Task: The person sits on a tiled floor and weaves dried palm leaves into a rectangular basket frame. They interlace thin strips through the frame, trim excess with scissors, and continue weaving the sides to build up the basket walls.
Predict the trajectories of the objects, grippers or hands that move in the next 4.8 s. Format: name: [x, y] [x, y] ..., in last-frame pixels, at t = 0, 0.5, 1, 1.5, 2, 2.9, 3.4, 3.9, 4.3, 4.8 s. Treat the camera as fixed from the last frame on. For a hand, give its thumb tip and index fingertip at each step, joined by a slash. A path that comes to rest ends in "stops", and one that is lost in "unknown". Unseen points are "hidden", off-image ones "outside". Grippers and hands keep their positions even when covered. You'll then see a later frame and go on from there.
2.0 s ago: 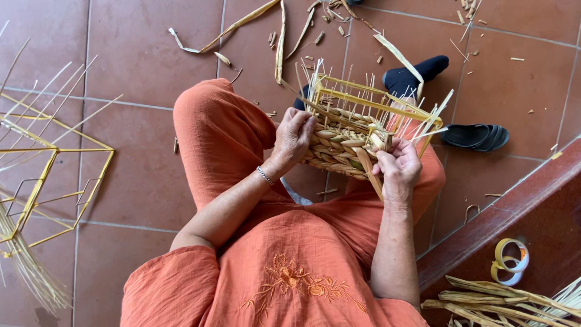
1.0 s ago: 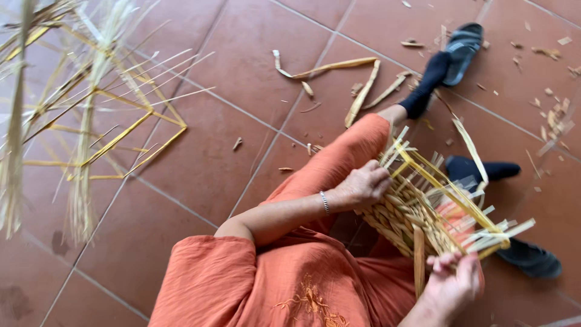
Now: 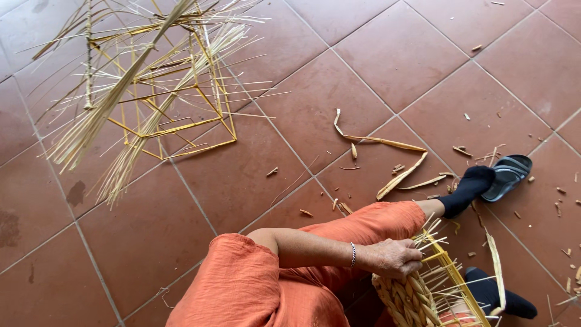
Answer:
woven basket with yellow frame: [427, 291] [408, 284] [397, 320] outside [455, 310] outside outside stops
long bent dried leaf strip: [389, 143] [389, 143] [389, 143] [412, 152] outside outside outside outside outside outside
left hand: [417, 269]/[418, 265] [397, 208]/[395, 208] [392, 187]/[384, 174] [396, 185]/[394, 185] [460, 283]/[467, 281] outside outside outside outside outside
right hand: [438, 302]/[428, 299] [421, 287]/[415, 285] outside/[439, 325] outside outside outside outside outside outside outside

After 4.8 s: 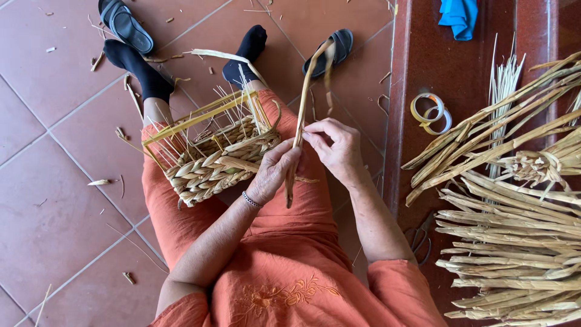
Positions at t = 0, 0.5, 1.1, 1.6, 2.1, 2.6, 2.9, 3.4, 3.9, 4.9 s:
woven basket with yellow frame: [213, 150] [213, 150] [213, 150] [213, 150] [213, 143] [198, 136] [195, 133] [198, 137] stops
long bent dried leaf strip: [303, 100] [279, 109] [236, 98] [350, 138] [332, 107] [297, 129] [294, 125] [300, 135] [300, 152] [274, 160]
small thin leaf scrap: hidden hidden [349, 180] [344, 195] [337, 217] stops
left hand: [297, 151]/[306, 145] [285, 124]/[293, 124] [212, 86]/[224, 87] [308, 125]/[315, 139] [230, 176]/[229, 166] [234, 178]/[236, 160] [231, 180]/[231, 167] [240, 170]/[237, 149] [239, 172]/[239, 154] [242, 161]/[240, 155]
right hand: [306, 134]/[309, 127] [302, 139]/[307, 138] [375, 175]/[380, 170] [408, 146]/[399, 132] [350, 118]/[345, 113] [247, 147]/[250, 143] [236, 153]/[243, 148] [237, 140]/[240, 139] [243, 145]/[249, 143] [251, 137]/[267, 128]

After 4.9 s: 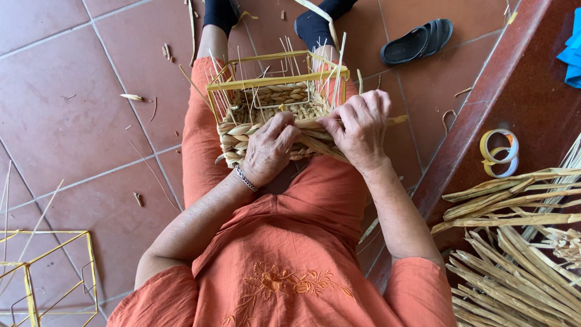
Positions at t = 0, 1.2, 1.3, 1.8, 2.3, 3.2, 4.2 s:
long bent dried leaf strip: [331, 152] [322, 153] [331, 153] [336, 110] [327, 114] [356, 123] [327, 125]
left hand: [295, 138]/[296, 132] [300, 121]/[308, 112] [301, 122]/[312, 110] [317, 148]/[305, 130] [305, 137]/[309, 130] [307, 112]/[309, 83] [311, 113]/[307, 96]
right hand: [317, 117]/[337, 114] [333, 159]/[336, 151] [334, 158]/[342, 146] [342, 107]/[348, 105] [320, 124]/[332, 108] [372, 122]/[388, 118] [330, 107]/[333, 95]

